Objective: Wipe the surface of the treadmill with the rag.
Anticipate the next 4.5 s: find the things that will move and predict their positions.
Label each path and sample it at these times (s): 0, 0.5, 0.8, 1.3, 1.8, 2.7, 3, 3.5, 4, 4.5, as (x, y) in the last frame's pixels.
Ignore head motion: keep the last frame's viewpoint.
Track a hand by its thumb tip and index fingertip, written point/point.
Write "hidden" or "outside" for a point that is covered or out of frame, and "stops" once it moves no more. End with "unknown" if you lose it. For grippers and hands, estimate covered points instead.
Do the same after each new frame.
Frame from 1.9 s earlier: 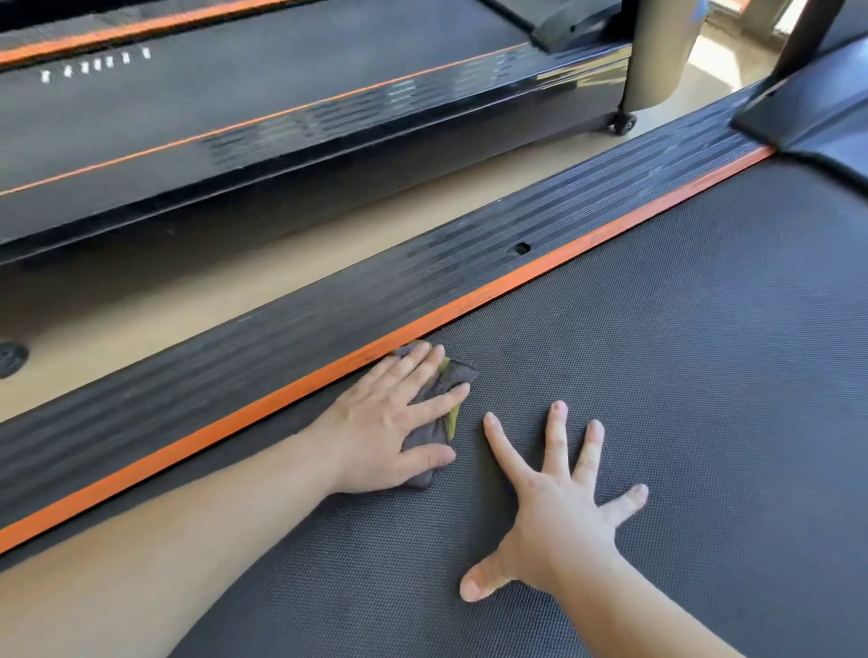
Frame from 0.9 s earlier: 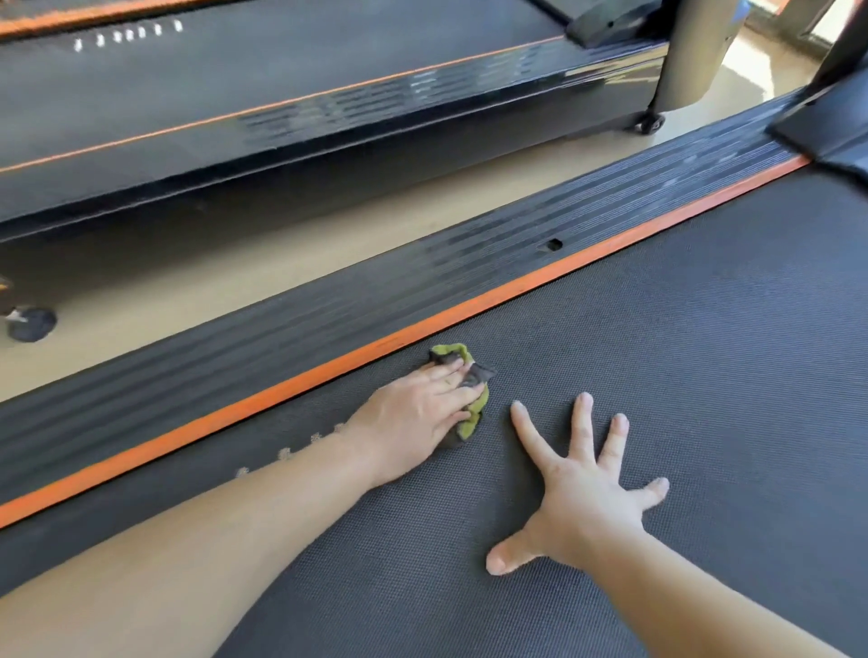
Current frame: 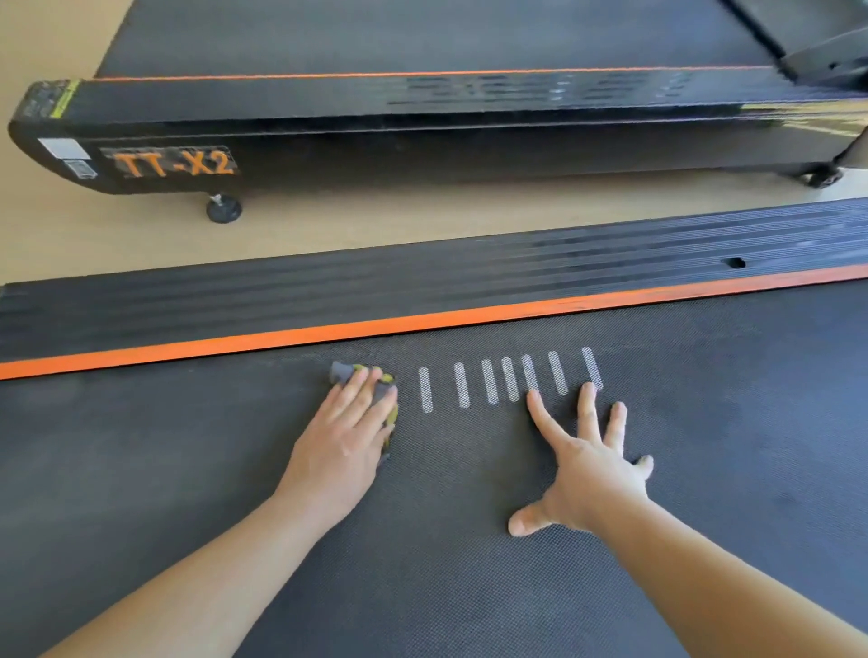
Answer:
gray and green rag: (369, 400) (412, 378) (525, 428) (554, 379) (544, 421) (701, 582) (724, 589) (745, 539) (679, 457) (681, 403)
left hand: (385, 427)/(387, 395) (409, 406)/(417, 360) (526, 459)/(536, 418) (548, 393)/(555, 362) (576, 466)/(568, 419) (677, 539)/(661, 527) (685, 493)/(667, 459) (599, 417)/(594, 365) (585, 415)/(585, 366) (583, 414)/(583, 367)
right hand: (503, 536)/(529, 386) (505, 534)/(533, 382) (558, 573)/(608, 424) (621, 598)/(673, 451) (625, 595)/(682, 454) (773, 578)/(755, 581) (847, 630)/outside (704, 577)/(704, 512) (632, 486)/(618, 463) (648, 433)/(631, 399)

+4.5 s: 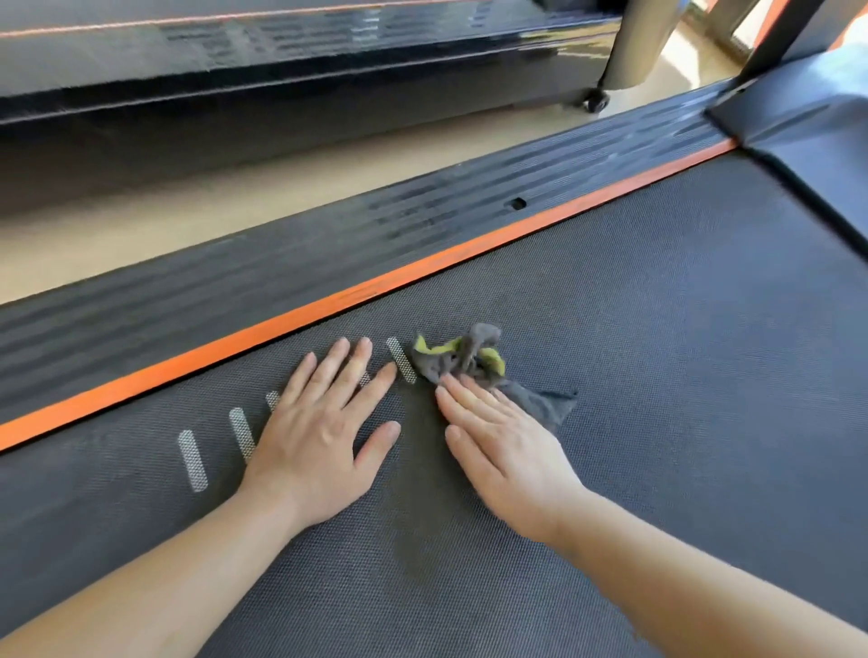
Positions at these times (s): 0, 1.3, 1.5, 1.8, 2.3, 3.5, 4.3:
gray and green rag: (486, 376) (513, 322) (497, 325) (531, 353) (456, 395) (551, 386) (504, 474)
left hand: (392, 421)/(387, 363) (390, 421)/(386, 364) (390, 421)/(386, 364) (390, 422)/(386, 364) (389, 424)/(385, 368) (347, 520)/(329, 427) (377, 562)/(357, 459)
right hand: (456, 425)/(442, 384) (516, 351)/(513, 312) (471, 361)/(474, 326) (551, 394)/(539, 358) (463, 451)/(447, 409) (539, 434)/(538, 392) (453, 545)/(457, 482)

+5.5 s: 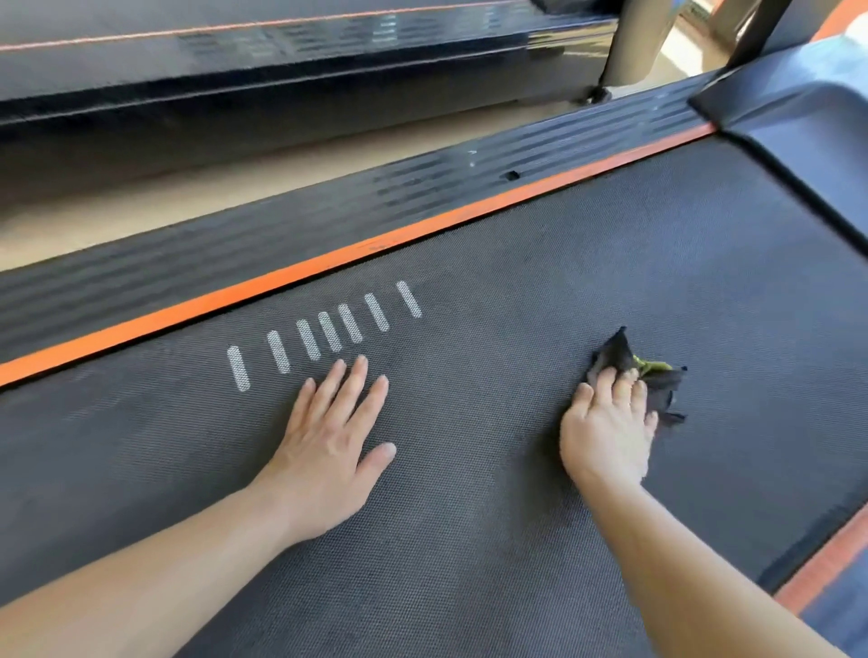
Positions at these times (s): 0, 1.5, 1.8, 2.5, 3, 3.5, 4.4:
gray and green rag: (635, 383) (388, 305) (420, 293) (435, 292) (431, 285) (438, 337) (707, 497)
left hand: (395, 439)/(382, 369) (250, 393)/(252, 351) (249, 401)/(250, 359) (242, 398)/(243, 350) (236, 397)/(240, 348) (285, 403)/(288, 356) (500, 515)/(504, 452)
right hand: (590, 387)/(610, 370) (349, 355)/(359, 329) (397, 324)/(407, 298) (422, 328)/(420, 305) (402, 314)/(412, 293) (412, 379)/(415, 345) (652, 524)/(662, 497)

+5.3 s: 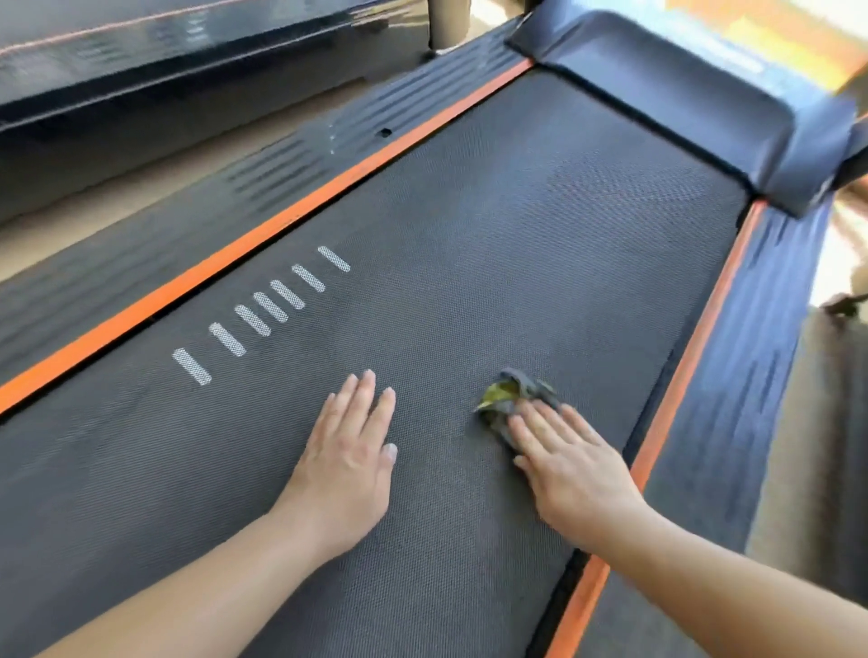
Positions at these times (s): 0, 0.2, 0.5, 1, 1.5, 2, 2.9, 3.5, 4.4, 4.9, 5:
gray and green rag: (515, 404) (606, 426) (475, 529) (421, 447) (350, 413) (275, 391) (273, 451) (202, 478) (234, 335) (230, 336) (183, 345)
left hand: (390, 432)/(383, 374) (392, 461)/(389, 397) (381, 473)/(378, 409) (316, 469)/(315, 407) (212, 478)/(205, 416) (146, 501)/(142, 441) (274, 440)/(267, 406) (158, 496)/(180, 470) outside stops
right hand: (531, 456)/(531, 423) (569, 454)/(587, 432) (498, 619)/(482, 557) (447, 494)/(441, 449) (383, 456)/(368, 416) (255, 431)/(262, 409) (335, 380)/(337, 389) (264, 384)/(289, 397) (229, 349)/(245, 310) (228, 343)/(256, 324) (181, 382)/(211, 353)

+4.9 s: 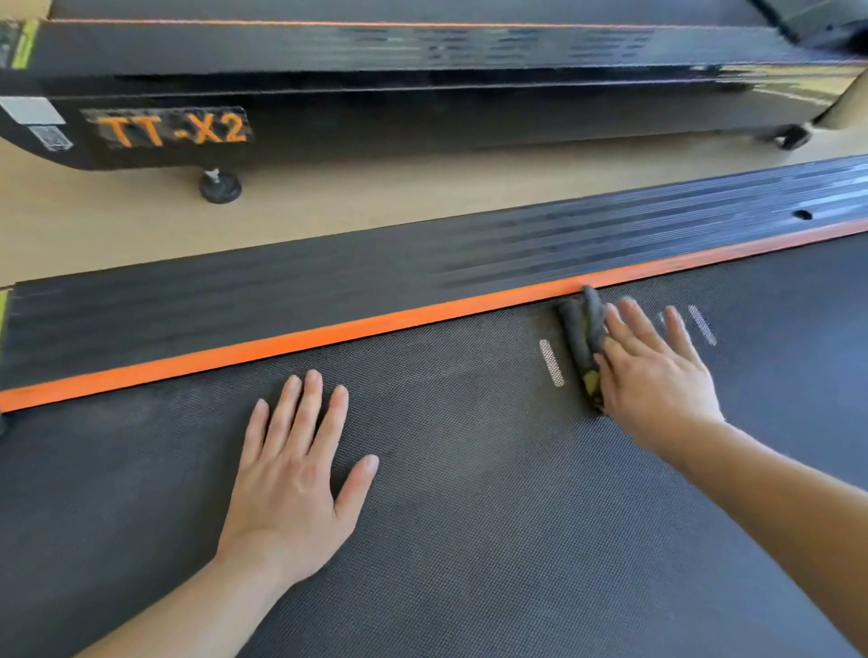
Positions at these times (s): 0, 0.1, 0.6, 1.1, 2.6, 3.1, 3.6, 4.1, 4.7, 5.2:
gray and green rag: (587, 350) (561, 341) (490, 470) (460, 469) (609, 461) (523, 445) (505, 383) (548, 446) (616, 500) (576, 535)
left hand: (365, 456)/(335, 390) (366, 455)/(334, 391) (464, 434)/(448, 389) (458, 424)/(423, 359) (605, 539)/(601, 478) (517, 473)/(521, 409) (516, 419)/(505, 357) (570, 449)/(549, 463) (601, 493)/(591, 474) (484, 434)/(455, 375)
right hand: (601, 362)/(603, 348) (561, 378)/(562, 355) (531, 390)/(472, 415) (676, 406)/(635, 411) (663, 450)/(672, 404) (645, 445)/(674, 397) (560, 539)/(613, 439) (563, 538)/(617, 436) (627, 478)/(628, 529) (651, 443)/(634, 432)

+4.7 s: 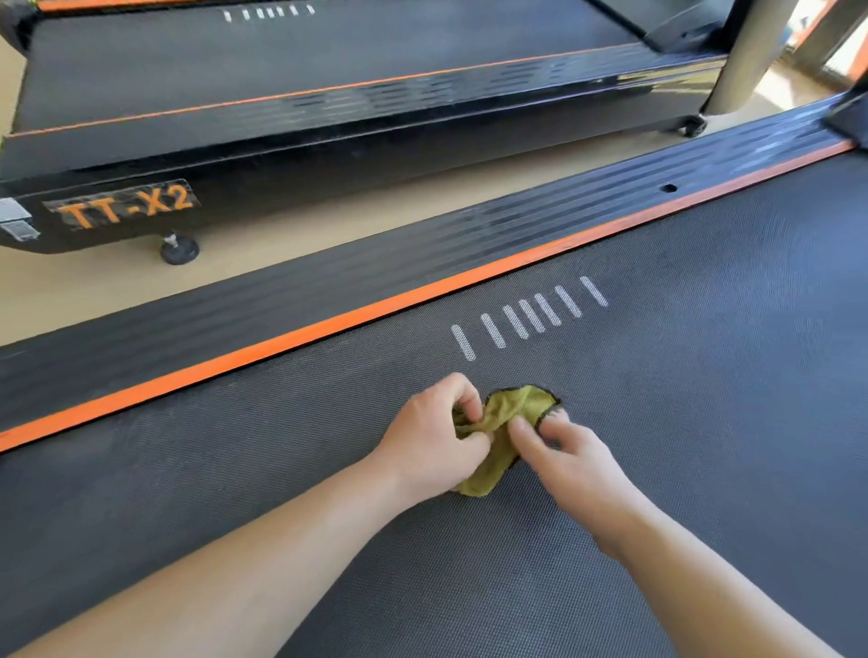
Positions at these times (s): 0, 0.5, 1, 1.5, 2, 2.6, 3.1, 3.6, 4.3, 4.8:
gray and green rag: (499, 434) (474, 471) (448, 402) (479, 361) (521, 468) (702, 546) (781, 543) (788, 619) outside (635, 636)
left hand: (489, 432)/(476, 417) (384, 399)/(357, 357) (468, 399)/(474, 352) (486, 383)/(484, 341) (575, 522)/(567, 462) (729, 580)/(746, 535) (833, 598)/(836, 546) outside/(800, 632) outside (619, 583)/(623, 529)
right hand: (505, 414)/(512, 457) (517, 382)/(515, 380) (525, 525)/(542, 393) (527, 525)/(543, 391) (663, 539)/(683, 476) outside outside outside (801, 629)/outside (654, 573)/(645, 585)

